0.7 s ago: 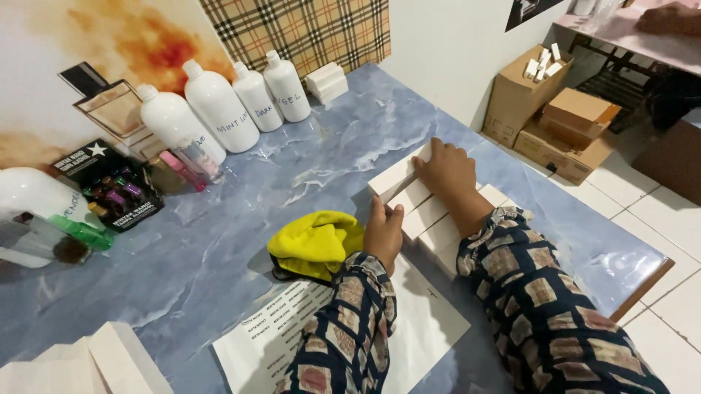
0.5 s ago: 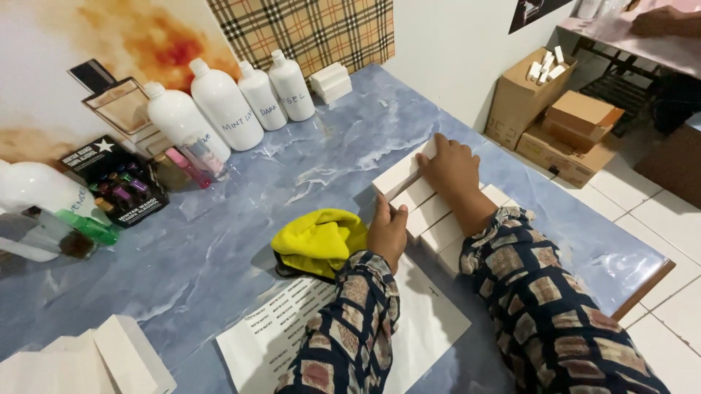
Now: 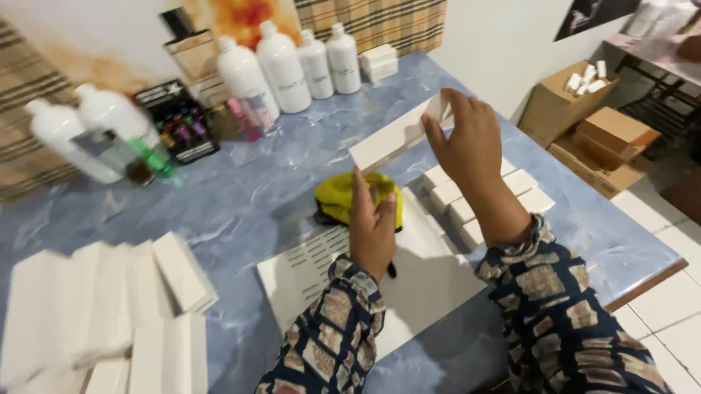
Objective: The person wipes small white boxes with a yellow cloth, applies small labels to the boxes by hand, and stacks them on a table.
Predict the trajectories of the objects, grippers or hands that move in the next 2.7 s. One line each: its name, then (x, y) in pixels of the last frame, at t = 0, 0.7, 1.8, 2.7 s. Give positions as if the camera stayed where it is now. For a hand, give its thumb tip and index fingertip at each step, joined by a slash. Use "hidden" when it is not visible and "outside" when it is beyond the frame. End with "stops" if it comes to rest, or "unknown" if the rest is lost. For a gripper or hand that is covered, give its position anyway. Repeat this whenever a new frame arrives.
small white rectangular box: (399, 134) (283, 228) (295, 235) (299, 267)
left hand: (389, 195)/(353, 168) (292, 256)/(256, 231) (309, 263)/(286, 236) (306, 255)/(288, 236)
right hand: (423, 118)/(444, 93) (316, 243)/(320, 229) (316, 246)/(309, 236) (311, 268)/(307, 232)

